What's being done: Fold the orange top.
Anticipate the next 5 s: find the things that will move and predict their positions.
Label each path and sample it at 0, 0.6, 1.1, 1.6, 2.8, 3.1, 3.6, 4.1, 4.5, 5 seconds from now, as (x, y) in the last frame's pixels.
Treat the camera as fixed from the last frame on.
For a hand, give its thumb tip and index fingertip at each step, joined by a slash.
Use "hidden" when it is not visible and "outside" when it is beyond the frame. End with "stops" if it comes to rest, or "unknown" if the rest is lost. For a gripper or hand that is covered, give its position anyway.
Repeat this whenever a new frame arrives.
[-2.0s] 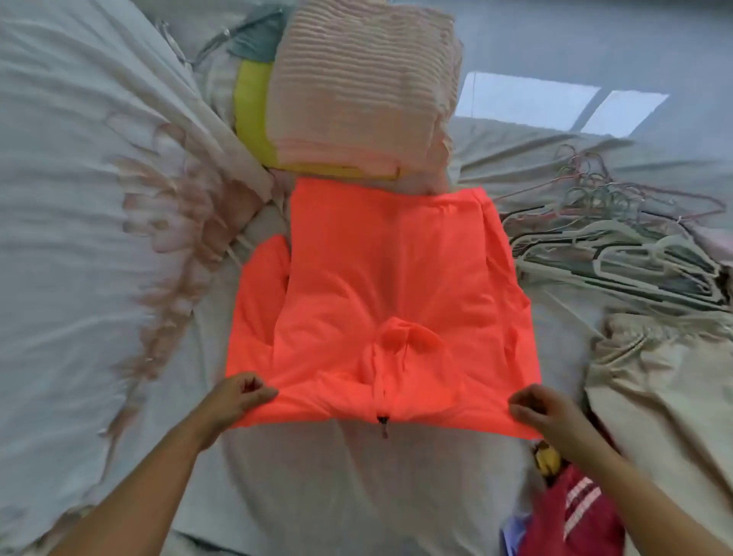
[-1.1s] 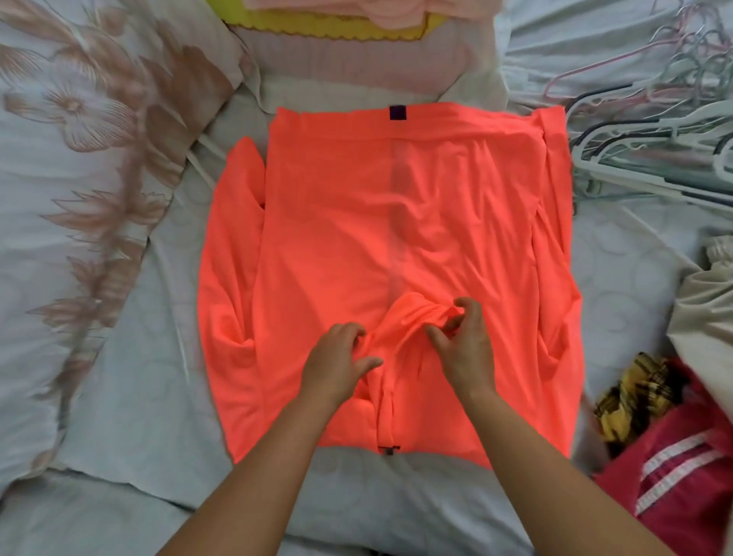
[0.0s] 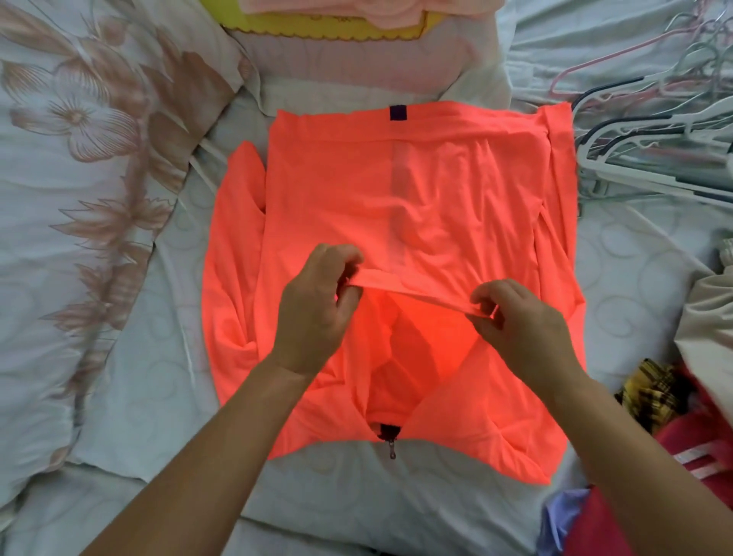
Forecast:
left hand: (354, 282)/(358, 255) (360, 284)/(324, 235) (364, 267)/(352, 264) (352, 350)/(348, 296) (345, 263)/(332, 247) (339, 228)/(324, 214) (328, 314)/(328, 292) (306, 291)/(310, 287) (304, 300)/(294, 310) (343, 321)/(348, 301)
right hand: (470, 321)/(471, 302) (469, 326)/(483, 311) (438, 295)/(442, 284) (469, 313)/(473, 301) (425, 263)/(436, 243) (443, 237)/(455, 225) (446, 297)/(448, 292) (481, 298)/(483, 295) (482, 307)/(490, 306) (420, 318)/(404, 292)

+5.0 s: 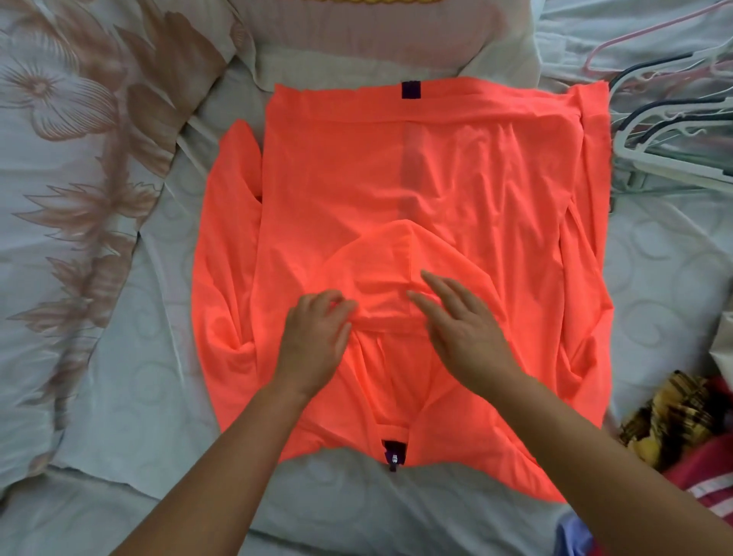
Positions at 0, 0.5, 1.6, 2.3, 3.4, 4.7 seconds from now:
orange zip-up hooded top: (403, 279) (406, 280) (446, 290) (444, 293) (437, 283) (479, 287)
left hand: (347, 324)/(353, 302) (221, 288)/(200, 298) (404, 336)/(399, 304) (263, 481)/(273, 434) (285, 179)/(270, 186) (393, 175)/(391, 180)
right hand: (432, 322)/(414, 293) (402, 332)/(399, 316) (524, 233)/(471, 245) (514, 310)/(511, 307) (474, 236)/(488, 234) (518, 268)/(518, 265)

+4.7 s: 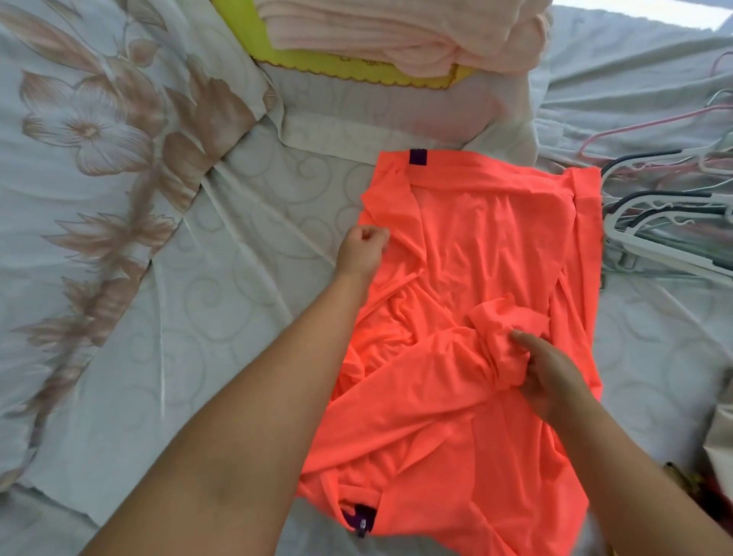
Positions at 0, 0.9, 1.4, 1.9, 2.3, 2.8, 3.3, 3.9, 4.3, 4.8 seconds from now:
orange zip-up hooded top: (464, 350) (462, 353) (460, 382) (472, 419) (465, 374) (453, 355) (460, 358) (454, 356) (448, 347) (408, 345)
left hand: (391, 232)/(388, 236) (307, 404)/(280, 383) (300, 495)/(298, 492) (376, 543)/(384, 542) (336, 498)/(335, 489) (336, 511)/(328, 462) (345, 480)/(336, 439) outside/(515, 549) outside/(538, 553) (431, 494)/(414, 479)
right hand: (506, 333)/(506, 330) (528, 328)/(532, 330) (701, 248)/(695, 233) outside (583, 62)/(581, 35) (447, 311)/(447, 294) (562, 363)/(605, 351) (538, 319)/(540, 325) (547, 241)/(554, 245) (434, 185)/(458, 176)

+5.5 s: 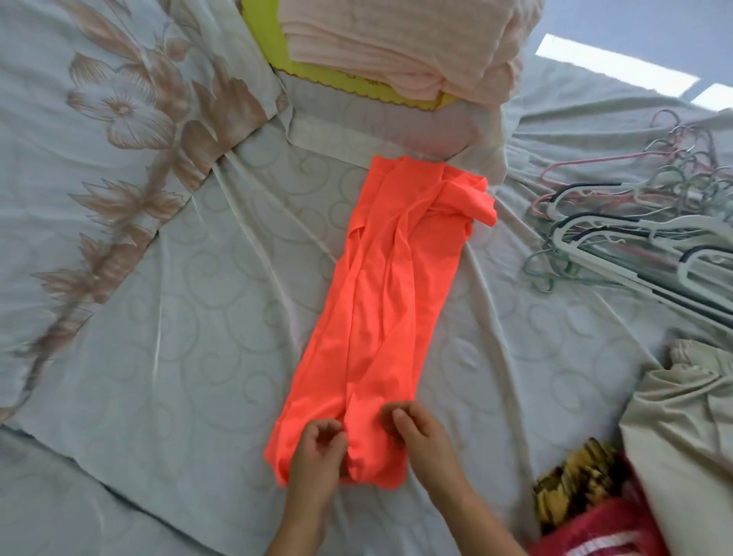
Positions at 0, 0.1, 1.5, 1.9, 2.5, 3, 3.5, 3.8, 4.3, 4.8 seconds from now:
orange zip-up hooded top: (384, 319) (385, 318) (377, 313) (374, 298) (381, 312) (376, 306) (382, 315) (384, 313) (385, 331) (405, 502)
left hand: (356, 437)/(345, 429) (359, 437)/(346, 433) (303, 409)/(300, 398) (317, 420)/(310, 414) (342, 437)/(340, 427) (354, 438)/(352, 434) (373, 458)/(365, 404) (334, 394)/(309, 381) (321, 415)/(311, 419) outside
right hand: (396, 416)/(382, 416) (386, 421)/(372, 414) (478, 201)/(470, 215) (473, 94)/(479, 84) (453, 224)/(455, 228) (447, 149)/(452, 152) (455, 239)/(473, 197) (433, 286)/(447, 290) (390, 449)/(398, 454) outside

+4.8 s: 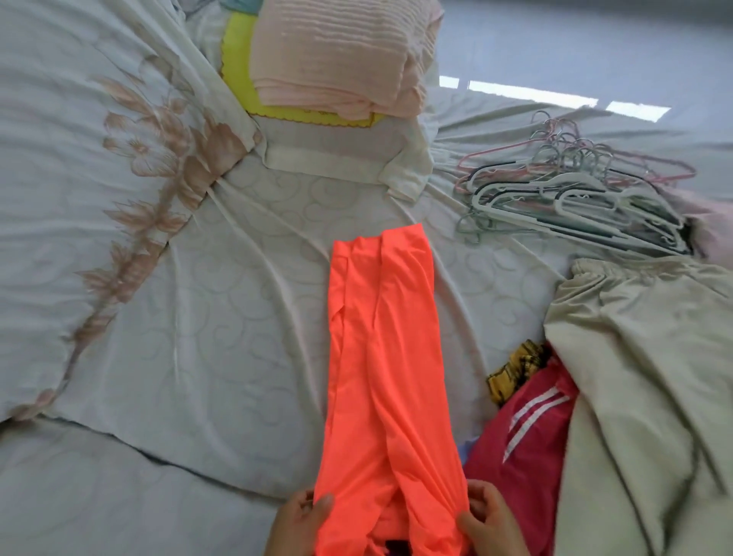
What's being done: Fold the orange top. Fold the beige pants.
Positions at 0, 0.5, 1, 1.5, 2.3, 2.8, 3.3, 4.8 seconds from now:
orange zip-up hooded top: (387, 395) (389, 332) (390, 330) (395, 344) (640, 310) outside (700, 237) (729, 218)
beige pants: (647, 407) (647, 407) (647, 407) (647, 407) (647, 407) (647, 407) (647, 407) (604, 375)
left hand: (345, 489)/(334, 497) (327, 317)/(330, 315) (352, 317)/(337, 324) (367, 306)/(370, 296) outside outside outside/(724, 228) (683, 251)/(643, 252)
right hand: (453, 526)/(453, 497) (455, 327)/(442, 323) (413, 324)/(426, 328) (433, 311)/(431, 310) outside outside outside outside

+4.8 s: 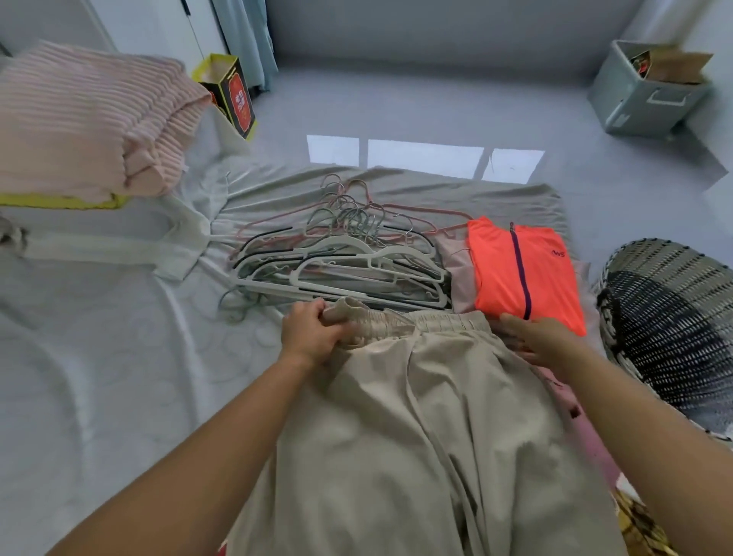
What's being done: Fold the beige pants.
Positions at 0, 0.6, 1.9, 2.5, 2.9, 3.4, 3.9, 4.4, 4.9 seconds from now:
beige pants: (424, 441) (405, 423) hidden hidden hidden hidden hidden hidden hidden
left hand: (364, 324)/(335, 327) (228, 236)/(216, 230) unknown
right hand: (499, 316)/(496, 329) (533, 250)/(525, 269) unknown

